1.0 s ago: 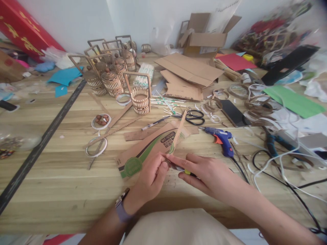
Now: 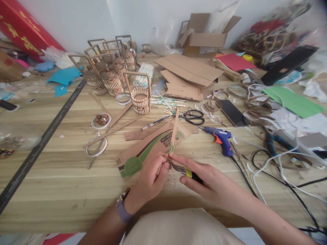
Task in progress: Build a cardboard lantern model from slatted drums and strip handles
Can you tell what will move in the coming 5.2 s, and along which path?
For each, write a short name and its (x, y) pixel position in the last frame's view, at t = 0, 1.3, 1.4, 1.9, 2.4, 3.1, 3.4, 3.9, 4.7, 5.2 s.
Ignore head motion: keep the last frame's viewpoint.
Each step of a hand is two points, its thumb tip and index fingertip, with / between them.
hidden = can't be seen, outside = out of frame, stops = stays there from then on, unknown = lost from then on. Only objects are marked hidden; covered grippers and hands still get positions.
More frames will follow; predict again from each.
black and yellow utility knife: (197, 178) (196, 173) (197, 173) (205, 170) (205, 170) (205, 170) (205, 170) (205, 170) (196, 170) (192, 165)
left hand: (166, 162)/(172, 169) (167, 158)/(170, 166) (166, 157)/(169, 166) (166, 157)/(169, 165) (166, 157)/(170, 164) (170, 164)/(175, 167) (171, 165)/(176, 169) (172, 164)/(174, 165) (164, 153)/(166, 162) (160, 147)/(160, 156)
right hand: (181, 178)/(167, 155) (183, 171)/(175, 148) (184, 171)/(178, 148) (179, 244)/(166, 231) (170, 230)/(159, 226) (177, 161)/(175, 164) (179, 162)/(177, 164) (179, 162)/(178, 164) (179, 169)/(178, 156) (185, 163)/(177, 147)

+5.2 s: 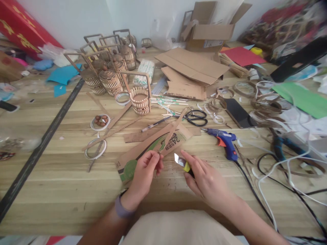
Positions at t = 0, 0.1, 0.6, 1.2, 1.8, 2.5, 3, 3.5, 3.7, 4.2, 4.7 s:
narrow corrugated cardboard strip: (173, 131) (173, 131) (175, 132) (176, 132) (176, 134) (176, 136) (177, 136) stops
black and yellow utility knife: (193, 173) (190, 174) (186, 174) (185, 174) (186, 175) (194, 175) (193, 177) (196, 175) (197, 179) stops
left hand: (160, 152)/(161, 160) (159, 153)/(161, 161) (161, 155)/(159, 167) (161, 155)/(160, 167) (162, 158)/(161, 168) (164, 160)/(160, 173) (165, 163)/(161, 176) (166, 164)/(163, 177) (165, 164)/(163, 177) (166, 164)/(163, 178) (167, 166)/(165, 179)
right hand: (186, 169)/(178, 152) (179, 169)/(172, 150) (172, 169)/(165, 154) (174, 170)/(164, 154) (175, 171)/(164, 156) (179, 178)/(165, 160) (179, 178)/(164, 161) (181, 176)/(167, 159) (182, 183)/(166, 159) (183, 181)/(167, 161) (183, 181)/(168, 165)

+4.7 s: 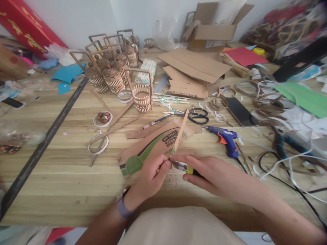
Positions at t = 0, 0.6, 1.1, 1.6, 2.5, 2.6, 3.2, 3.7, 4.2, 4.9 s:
narrow corrugated cardboard strip: (180, 133) (176, 134) (175, 131) (175, 130) (168, 131) (169, 131) (174, 134) (172, 132) stops
black and yellow utility knife: (198, 174) (203, 186) (194, 179) (207, 178) stops
left hand: (168, 160)/(166, 173) (168, 161)/(167, 173) (166, 156)/(167, 168) (168, 158)/(170, 166) (173, 163)/(174, 165) (171, 162)/(174, 164) (169, 164)/(172, 169) stops
right hand: (183, 175)/(169, 160) (182, 169)/(170, 159) (182, 177)/(174, 159) (174, 158)/(169, 154) (177, 159)/(175, 161) (177, 159)/(174, 161) (176, 160)/(175, 165) (177, 160)/(174, 163) (179, 161)/(177, 166) (179, 162)/(177, 165)

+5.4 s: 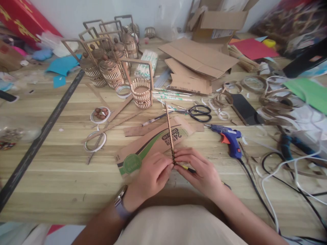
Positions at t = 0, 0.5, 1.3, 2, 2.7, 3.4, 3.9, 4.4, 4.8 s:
narrow corrugated cardboard strip: (170, 131) (170, 132) (173, 135) (163, 144) (194, 127) (183, 125) (159, 126) (125, 125) (127, 131)
black-handled scissors: (192, 112) (192, 112) (192, 112) (192, 112) (192, 112) (192, 112) (192, 112) (211, 119) (211, 176)
left hand: (171, 164)/(175, 170) (172, 163)/(172, 167) (171, 165)/(174, 169) (110, 139)/(120, 151) (193, 173)/(189, 176) (188, 168)/(183, 176) (191, 170)/(187, 173) (176, 157)/(174, 160) (176, 155)/(173, 159)
right hand: (175, 165)/(175, 164) (177, 163)/(172, 164) (178, 163)/(176, 167) (196, 152)/(194, 150) (189, 146)/(184, 157) (195, 146)/(189, 145) (214, 119)/(208, 118) (213, 123)/(207, 110) (199, 187)/(199, 164)

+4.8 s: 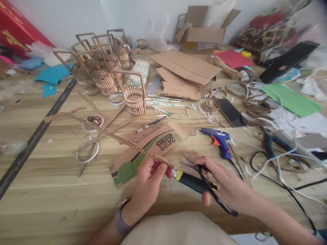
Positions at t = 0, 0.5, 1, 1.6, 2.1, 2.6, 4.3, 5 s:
narrow corrugated cardboard strip: (120, 139) (135, 145) (133, 143) (135, 149) (133, 147) (134, 144) (178, 154) (176, 152)
black-handled scissors: (203, 178) (197, 187) (194, 187) (195, 188) (194, 188) (195, 185) (195, 152) (195, 152)
left hand: (168, 161)/(167, 164) (171, 165)/(169, 167) (172, 164)/(169, 169) (172, 166)/(171, 171) (175, 169)/(172, 173) (174, 167)/(172, 173) (175, 185)/(167, 198) (185, 178)/(184, 182)
right hand: (193, 191)/(192, 168) (184, 206)/(187, 182) (181, 201)/(186, 184) (184, 190)/(187, 187) (179, 199)/(188, 187) (182, 190)/(190, 184) (184, 159)/(177, 159) (177, 157)/(176, 156)

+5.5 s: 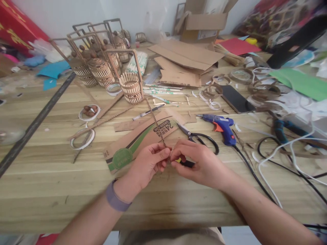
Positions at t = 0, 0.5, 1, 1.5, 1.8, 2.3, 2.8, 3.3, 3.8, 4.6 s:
narrow corrugated cardboard strip: (159, 131) (159, 130) (159, 130) (159, 129) (157, 131) (100, 152) (115, 178) (117, 186) (117, 187) (137, 129)
black-handled scissors: (195, 137) (195, 137) (195, 137) (195, 137) (195, 137) (196, 137) (189, 176) (188, 175) (187, 174) (193, 134)
left hand: (176, 150)/(167, 154) (177, 153)/(171, 157) (178, 153)/(172, 157) (176, 152)/(172, 156) (176, 154)/(171, 158) (174, 158)/(167, 157) (158, 151)/(152, 151) (160, 154)/(158, 151) (161, 154)/(159, 152) (173, 153)/(164, 144)
right hand: (175, 160)/(173, 164) (172, 164)/(174, 167) (174, 164)/(174, 168) (176, 162)/(174, 165) (180, 152)/(179, 154) (196, 142)/(197, 135) (203, 181)/(170, 176) unknown

